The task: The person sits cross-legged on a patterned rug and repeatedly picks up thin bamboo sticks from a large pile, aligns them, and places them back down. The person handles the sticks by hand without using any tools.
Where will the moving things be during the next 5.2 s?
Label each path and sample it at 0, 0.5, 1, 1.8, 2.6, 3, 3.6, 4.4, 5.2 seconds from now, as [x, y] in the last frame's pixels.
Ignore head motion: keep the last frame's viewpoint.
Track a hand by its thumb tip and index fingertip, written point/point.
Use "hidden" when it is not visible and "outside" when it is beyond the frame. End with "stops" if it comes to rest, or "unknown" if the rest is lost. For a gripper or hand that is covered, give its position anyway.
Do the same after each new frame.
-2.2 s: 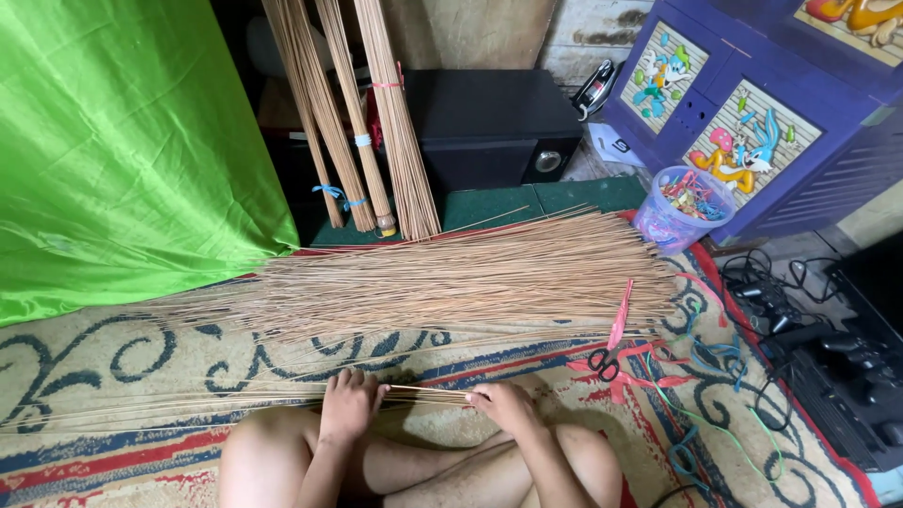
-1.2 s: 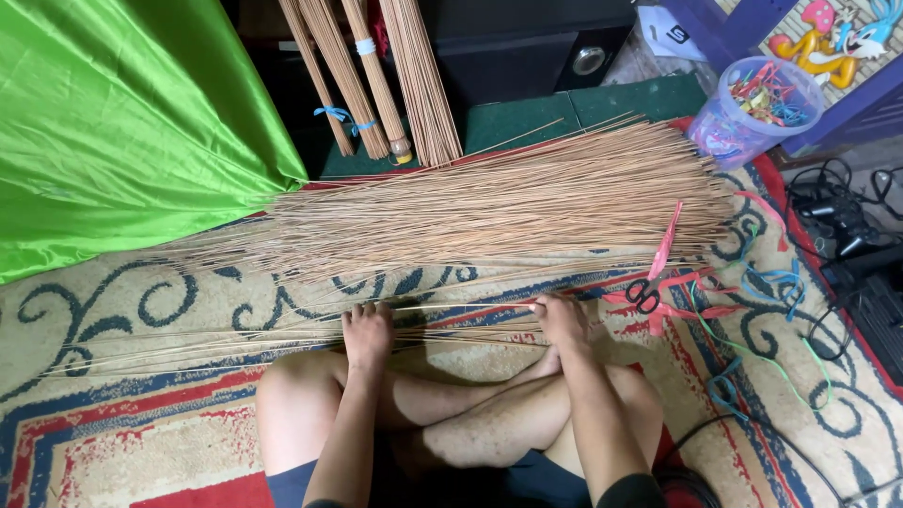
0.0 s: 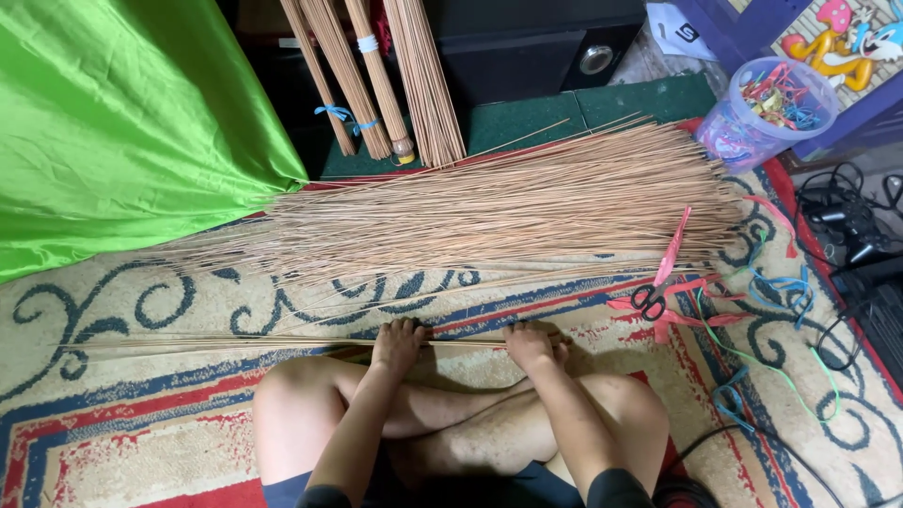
small bunch of thin bamboo sticks: [339, 343] [338, 343] [327, 343] [304, 341] [313, 343] [306, 327] [317, 331] [318, 325] [332, 328]
left hand: [420, 355]/[413, 336] [410, 348]/[402, 333] [405, 338]/[400, 333] [367, 344]/[361, 332] [382, 342]/[378, 339] [377, 337]/[374, 329] [396, 332]/[383, 332] [400, 336]/[390, 336] [409, 333]/[401, 329]
right hand: [514, 348]/[515, 341] [508, 352]/[514, 342] [554, 298]/[524, 298] [525, 317]/[510, 320] [559, 299]/[535, 284] [492, 338]/[507, 371] [551, 291]/[522, 288] [487, 338]/[492, 371] [491, 325]/[502, 327]

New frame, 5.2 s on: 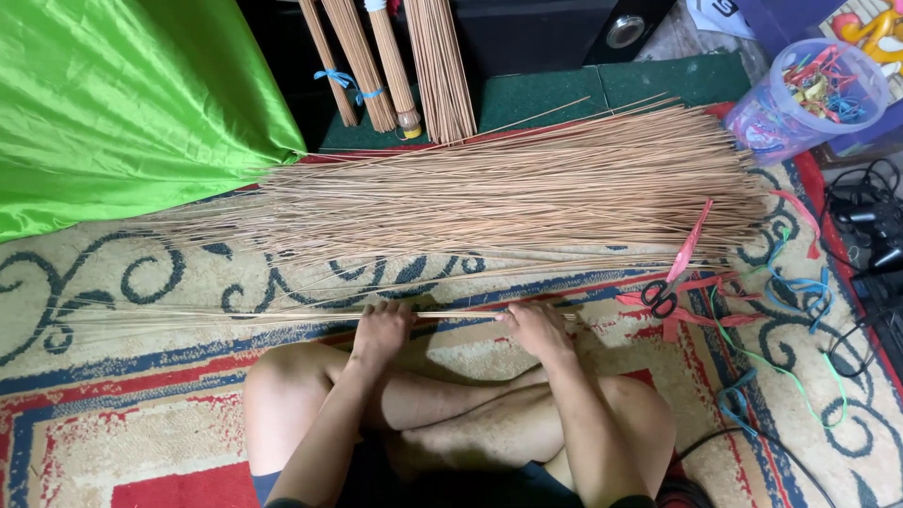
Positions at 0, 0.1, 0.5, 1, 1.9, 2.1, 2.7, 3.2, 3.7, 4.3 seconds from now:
small bunch of thin bamboo sticks: [332, 316] [332, 315] [329, 310] [331, 309] [300, 331] stops
single thin bamboo stick: hidden hidden hidden hidden hidden hidden [413, 293] [372, 334] [369, 329] [365, 310]
left hand: [411, 320]/[403, 315] [409, 321]/[402, 317] [408, 317]/[404, 315] [408, 320]/[407, 317] [402, 295]/[402, 289] [396, 290]/[394, 287] [380, 304]/[382, 300] [369, 349]/[359, 352] [360, 335]/[350, 339] [343, 314]/[330, 317]
right hand: [498, 317]/[509, 319] [495, 314]/[508, 320] [501, 318]/[511, 318] [500, 331]/[495, 335] [497, 313]/[498, 310] [496, 315]/[496, 313] [499, 306]/[505, 275] [519, 351]/[519, 346] [539, 334]/[538, 330] [535, 330]/[532, 329]

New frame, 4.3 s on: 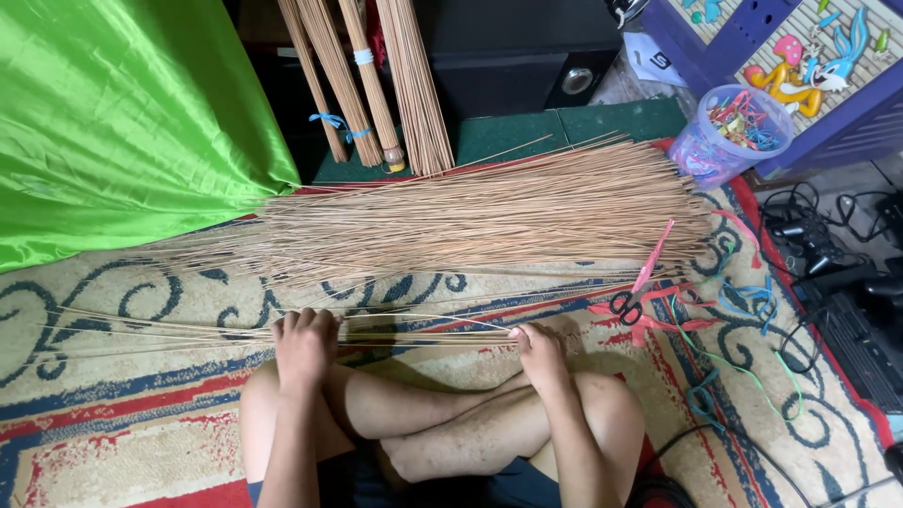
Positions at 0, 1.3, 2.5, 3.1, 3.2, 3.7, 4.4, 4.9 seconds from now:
single thin bamboo stick: [360, 316] [412, 327] [380, 330] [377, 328] [379, 331] [370, 318] [383, 314] [390, 315]
left hand: [340, 321]/[327, 325] [379, 330]/[373, 334] [383, 335]/[375, 335] [384, 329]/[371, 331] [389, 335]/[378, 336] [365, 323]/[360, 326] [377, 318]/[365, 324] [379, 320]/[371, 324]
right hand: [514, 330]/[512, 330] [489, 337]/[484, 334] [508, 335]/[510, 333] [509, 332]/[512, 332] [501, 340]/[502, 337] [512, 333]/[508, 332] [495, 318]/[494, 316] [495, 320]/[492, 322]

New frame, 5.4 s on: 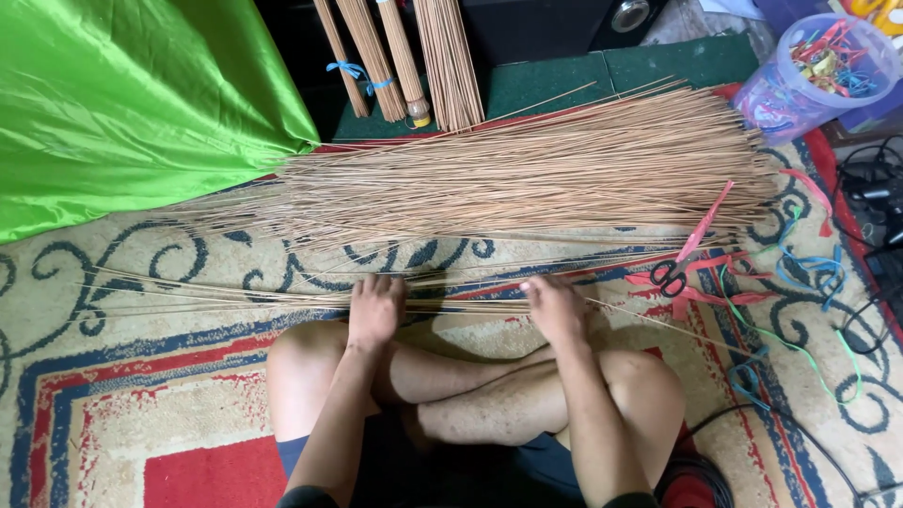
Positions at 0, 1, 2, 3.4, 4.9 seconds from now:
single thin bamboo stick: [437, 282] [423, 281] [403, 284] hidden hidden
left hand: [404, 290]/[398, 292] [402, 290]/[394, 291] [392, 289]/[384, 289] [397, 306]/[392, 296] [382, 286]/[387, 276]
right hand: [526, 290]/[526, 288] [513, 291]/[513, 288] [528, 301]/[520, 298] [512, 308]/[511, 296] [519, 286]/[526, 253]

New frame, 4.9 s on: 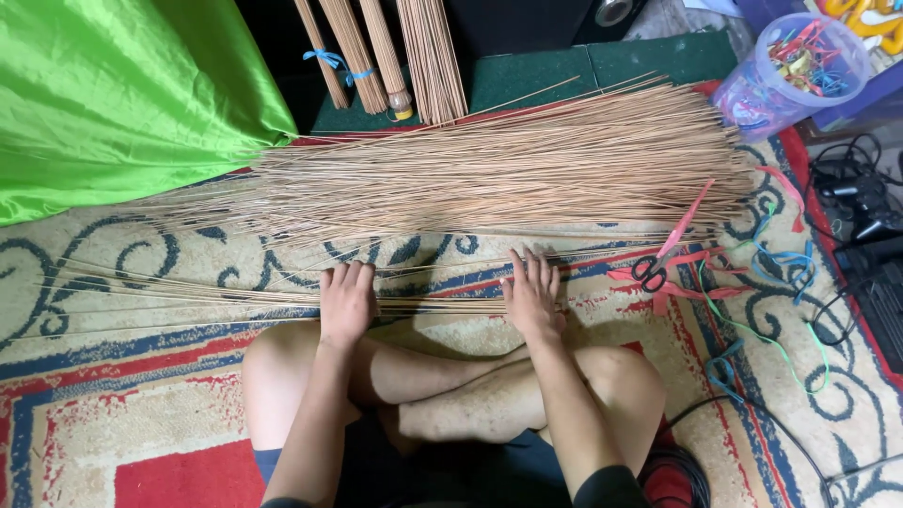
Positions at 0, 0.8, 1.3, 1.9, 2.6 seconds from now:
single thin bamboo stick: [388, 271] [348, 302] [350, 303] [368, 304] [413, 305]
left hand: [365, 285]/[370, 275] [381, 312]/[372, 312] [380, 302]/[370, 309] [392, 310]/[388, 310] [397, 308]/[387, 309]
right hand: [505, 283]/[511, 251] [505, 313]/[502, 309] [507, 307]/[506, 302] [513, 307]/[508, 301] [507, 325]/[493, 321]

